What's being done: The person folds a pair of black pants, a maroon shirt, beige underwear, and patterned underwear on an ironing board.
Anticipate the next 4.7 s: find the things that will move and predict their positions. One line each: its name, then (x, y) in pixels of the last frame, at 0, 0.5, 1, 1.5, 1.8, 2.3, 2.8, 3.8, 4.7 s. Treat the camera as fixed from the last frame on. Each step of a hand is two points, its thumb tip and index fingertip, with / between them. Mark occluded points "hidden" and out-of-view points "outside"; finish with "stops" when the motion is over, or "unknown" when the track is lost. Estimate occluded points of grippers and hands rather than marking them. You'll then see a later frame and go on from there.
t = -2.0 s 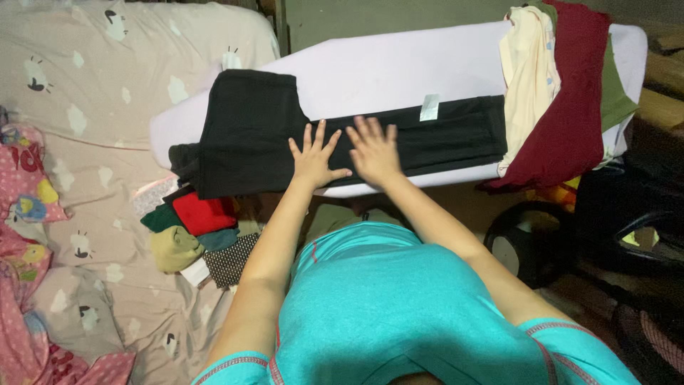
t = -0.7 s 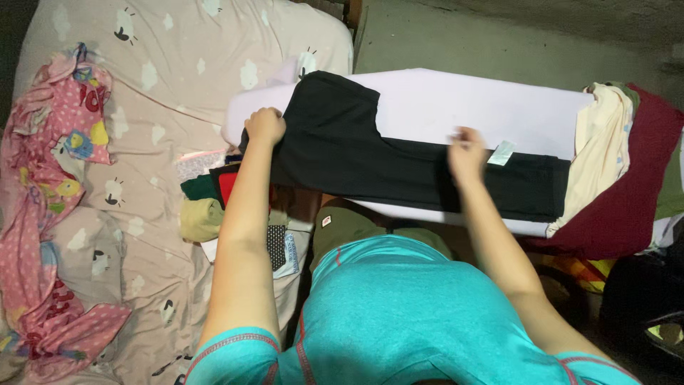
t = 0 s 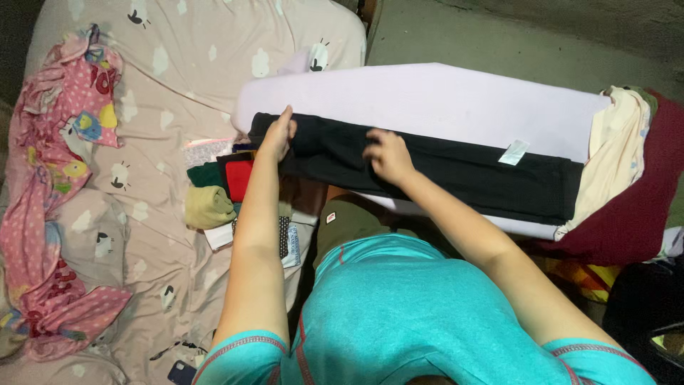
black pants: (406, 164) (400, 162) (400, 162) (399, 165) (362, 160) (356, 158) (357, 162) (385, 170) (355, 174)
left hand: (294, 118)/(293, 114) (321, 135)/(314, 104) (368, 150)/(364, 126) (458, 204)/(464, 178) (425, 174)/(426, 160) (398, 168)/(402, 147) (423, 173)/(427, 146) (434, 163)/(450, 164) (385, 194)/(394, 154)
right hand: (376, 158)/(367, 156) (433, 162)/(443, 139) (527, 178)/(565, 158) (534, 185)/(548, 167) (486, 167)/(498, 143) (403, 174)/(418, 147) (433, 164)/(442, 138) (447, 188)/(463, 158) (409, 151)/(418, 129)

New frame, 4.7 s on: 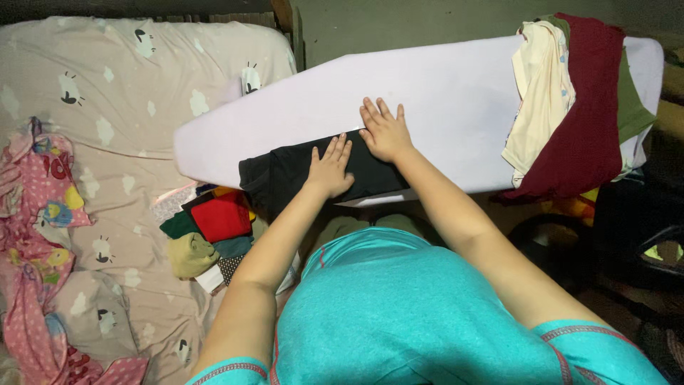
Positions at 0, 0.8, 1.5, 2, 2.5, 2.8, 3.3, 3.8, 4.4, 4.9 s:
black pants: (317, 171) (320, 162) (325, 157) (311, 155) (302, 152) (302, 146) (291, 199) (228, 277) stops
maroon shirt: (586, 112) (586, 112) (586, 112) (586, 112) (586, 112) (586, 112) (586, 112) (586, 112) (586, 112) (585, 151)
left hand: (353, 181)/(348, 140) (351, 200)/(349, 134) (370, 150)/(365, 134) (294, 178)/(285, 159) (293, 174)/(264, 153) (283, 151)/(270, 148) (272, 206)/(267, 202) (219, 263)/(198, 263) (298, 219)/(299, 210) (397, 196)/(401, 189)
right hand: (362, 133)/(364, 108) (365, 187)/(372, 151) (377, 164)/(385, 142) (302, 174)/(291, 152) (302, 142)/(297, 117) (323, 141)/(326, 116) (315, 198)/(319, 190) (289, 226)/(288, 215) (365, 192)/(357, 188) (529, 196)/(552, 193)

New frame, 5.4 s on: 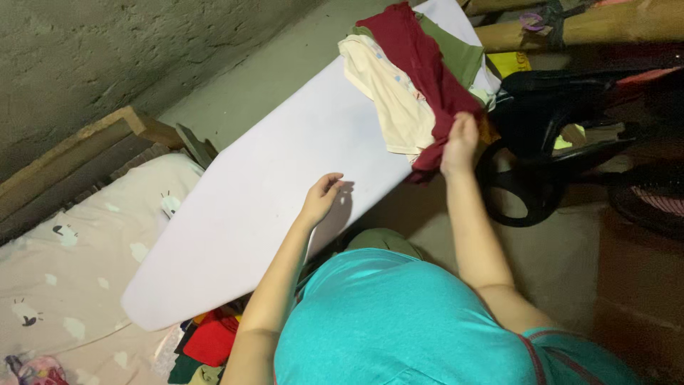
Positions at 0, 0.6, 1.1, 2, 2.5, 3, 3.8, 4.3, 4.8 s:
maroon shirt: (433, 86) (385, 150) (287, 176) (288, 184) (286, 148) (195, 91) (277, 139) stops
left hand: (341, 184)/(342, 175) (340, 145)/(334, 138) (228, 211)/(216, 203) (234, 201)/(237, 175) (164, 216)/(169, 200) (81, 241)/(55, 228) (179, 214)/(184, 208) (191, 218)/(192, 214) (192, 209)/(195, 203)
right hand: (457, 119)/(453, 119) (425, 140)/(421, 153) (319, 90)/(317, 75) (264, 190)/(231, 164) (325, 70)/(306, 70) (374, 20)/(367, 5) (371, 92)/(368, 79) (386, 98)/(387, 77) (382, 107)/(382, 82)

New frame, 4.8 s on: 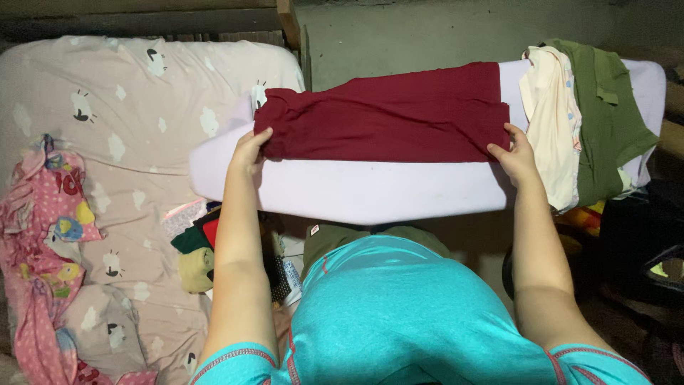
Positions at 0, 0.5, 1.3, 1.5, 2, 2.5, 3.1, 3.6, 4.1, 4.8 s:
maroon shirt: (385, 118) (370, 68) (362, 128) (365, 127) (365, 127) (365, 127) (365, 127) (361, 115) (364, 123) (357, 116)
left hand: (269, 128)/(272, 124) (183, 56)/(189, 52) (238, 196)/(239, 206) (251, 196)/(247, 190) (361, 196)/(345, 148) (357, 178)/(345, 149) (285, 176)/(266, 157) (265, 141)/(252, 126) (258, 150)/(263, 158) (295, 155)/(279, 135)
right hand: (489, 145)/(505, 123) (557, 33)/(574, 5) (493, 155)/(498, 147) (466, 159)/(467, 146) (378, 170)/(378, 146) (457, 157)/(464, 134) (421, 169)/(437, 144) (316, 132)/(326, 113) (328, 171)/(323, 169) (365, 164)/(366, 142)

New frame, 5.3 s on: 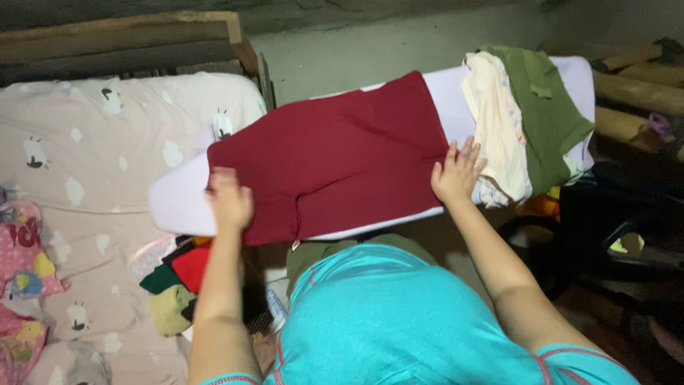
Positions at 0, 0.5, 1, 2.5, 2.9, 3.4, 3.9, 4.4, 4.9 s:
maroon shirt: (331, 166) (340, 180) (334, 181) (339, 204) (339, 204) (323, 211) (306, 211) stops
left hand: (245, 188)/(227, 169) (238, 144)/(228, 145) (210, 143)/(203, 136) (330, 204)/(325, 180) (331, 202)/(327, 179) (386, 181)/(390, 172) (348, 210)/(330, 180) (345, 227)/(323, 191) (393, 190)/(381, 161)
right hand: (435, 165)/(451, 140) (404, 109)/(394, 93) (439, 101)/(432, 94) (398, 175)/(403, 152) (435, 170)/(446, 149) (417, 202)/(431, 175) (369, 189)/(372, 164) (347, 179)/(347, 153) (381, 185)/(393, 158)

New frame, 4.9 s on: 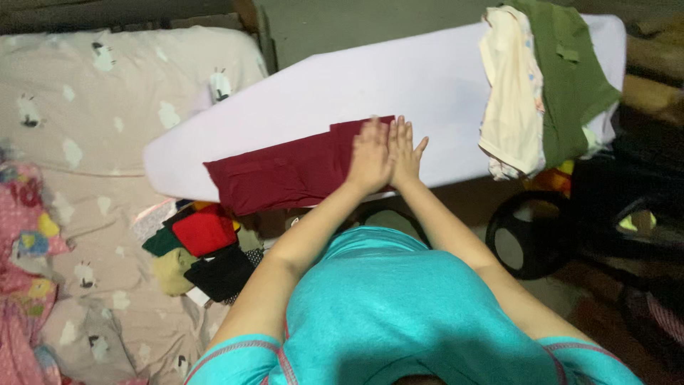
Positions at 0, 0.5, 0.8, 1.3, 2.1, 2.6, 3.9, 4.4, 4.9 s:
maroon shirt: (305, 169) (305, 169) (304, 169) (280, 171) (272, 173) (272, 173) (297, 162) (294, 162) (294, 191)
left hand: (392, 153)/(381, 122) (365, 153)/(359, 127) (353, 160)/(338, 138) (299, 169)/(283, 146) (307, 204)/(288, 144) (310, 207)/(288, 145) (283, 187)/(271, 182) (287, 178)/(270, 171) (274, 216)/(287, 217)
right hand: (381, 149)/(394, 120) (387, 156)/(399, 132) (365, 159)/(371, 137) (302, 170)/(297, 145) (302, 148)/(295, 123) (318, 195)/(326, 142) (284, 192)/(276, 167) (290, 152)/(286, 127) (305, 200)/(309, 183)

